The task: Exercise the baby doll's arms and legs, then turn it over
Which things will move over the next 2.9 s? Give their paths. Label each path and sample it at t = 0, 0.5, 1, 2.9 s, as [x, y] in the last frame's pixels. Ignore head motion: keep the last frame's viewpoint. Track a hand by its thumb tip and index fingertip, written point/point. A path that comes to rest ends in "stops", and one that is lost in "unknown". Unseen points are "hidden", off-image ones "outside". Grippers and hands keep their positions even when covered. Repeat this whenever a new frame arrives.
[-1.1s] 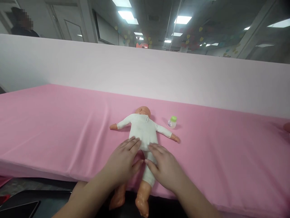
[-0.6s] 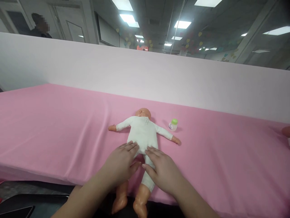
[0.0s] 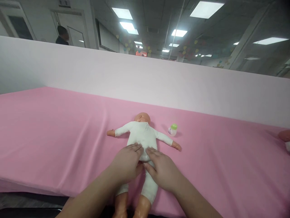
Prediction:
left hand: [141, 164]/[145, 149] [143, 152]/[145, 150] [144, 147]/[145, 145] [134, 128]/[137, 135]
right hand: [146, 165]/[146, 150] [147, 155]/[146, 145] [147, 146]/[144, 148] [146, 133]/[149, 128]

